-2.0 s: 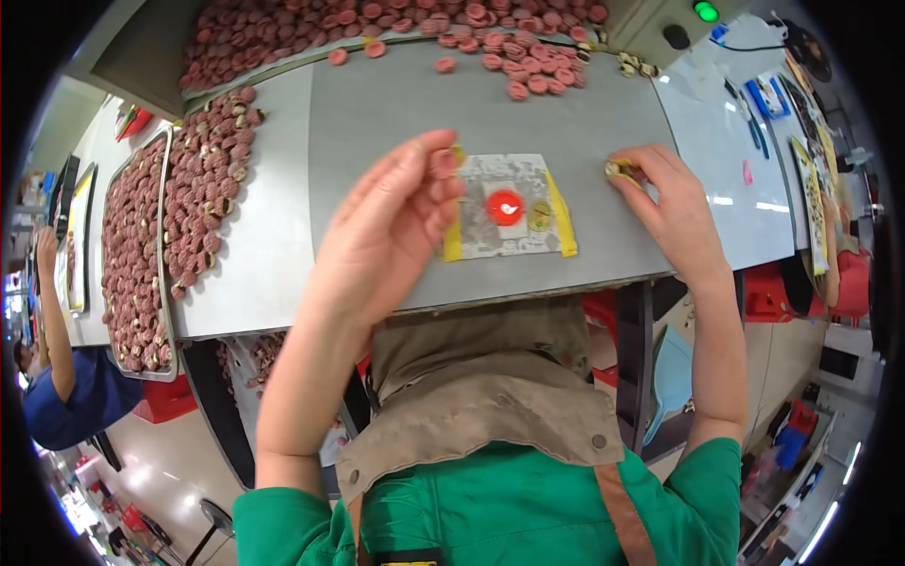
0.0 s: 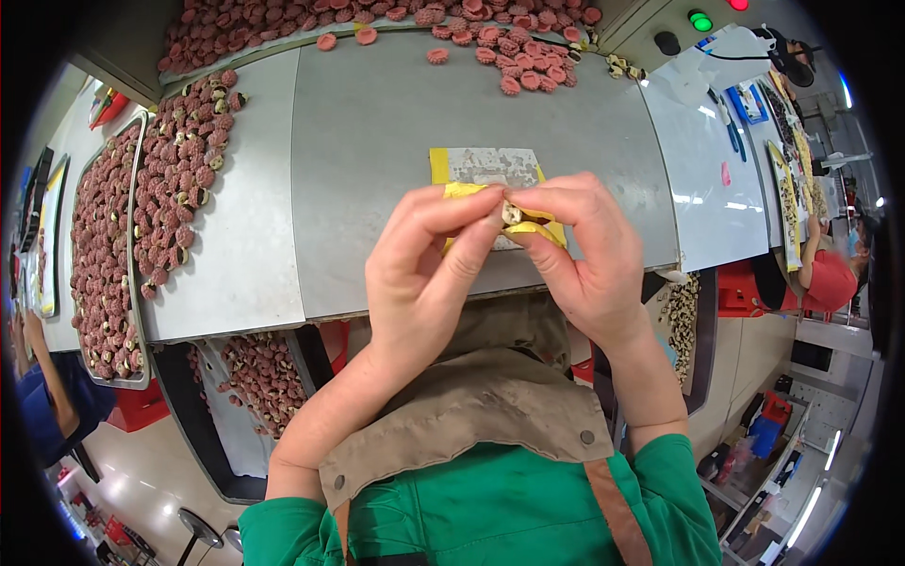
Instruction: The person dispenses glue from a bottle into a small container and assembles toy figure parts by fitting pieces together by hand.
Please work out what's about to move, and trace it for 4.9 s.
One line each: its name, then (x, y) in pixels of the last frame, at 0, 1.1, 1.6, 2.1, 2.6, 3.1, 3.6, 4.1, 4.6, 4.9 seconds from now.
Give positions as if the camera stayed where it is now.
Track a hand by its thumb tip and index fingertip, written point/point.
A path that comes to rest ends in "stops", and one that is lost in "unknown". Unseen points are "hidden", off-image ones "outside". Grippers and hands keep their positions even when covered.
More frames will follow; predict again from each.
pink textured toy cap: (437, 57) (437, 57) (432, 68) (447, 165) (467, 190) (450, 188) (476, 195) (498, 197) (518, 221) (523, 224)
cream and black toy figure: hidden hidden (630, 111) (619, 172) (603, 173) (498, 201) (527, 185) (511, 195) (525, 227) (535, 230)
left hand: (485, 226)/(488, 192) (292, 144)/(299, 118) (447, 76)/(446, 60) (465, 166)/(467, 132) (444, 191)/(473, 157) (438, 192)/(451, 153) (455, 192)/(467, 162) (486, 205)/(488, 178) (522, 239)/(490, 161) (537, 247)/(508, 173)
right hand: (512, 233)/(517, 191) (628, 155)/(631, 124) (629, 117)/(638, 101) (616, 188)/(618, 162) (615, 186)/(612, 170) (514, 211)/(501, 190) (532, 201)/(519, 172) (510, 213)/(518, 178) (508, 238)/(513, 203) (519, 236)/(531, 209)

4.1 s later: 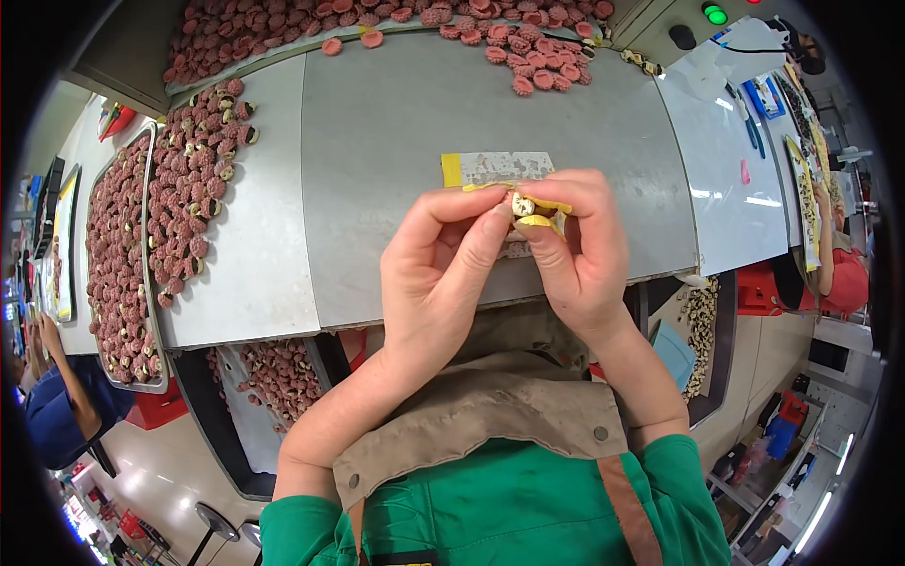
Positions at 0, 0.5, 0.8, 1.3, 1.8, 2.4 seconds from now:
pink textured toy cap: (509, 205) (535, 230) (543, 233) hidden hidden hidden
cream and black toy figure: (522, 207) (537, 238) (548, 240) hidden hidden hidden
pink textured toy cap: (522, 86) (522, 86) (522, 86) (522, 86) (502, 80) (463, 191)
cream and black toy figure: hidden hidden hidden hidden (642, 108) (626, 162)
left hand: (495, 219)/(497, 188) (534, 251)/(499, 169) (550, 258)/(519, 181) (366, 116)/(373, 80) (523, 84)/(524, 69) (483, 194)/(485, 154)
right hand: (521, 225)/(528, 188) (520, 248)/(524, 214) (532, 246)/(542, 220) (656, 96)/(658, 75) (646, 118)/(649, 102) (640, 162)/(629, 153)

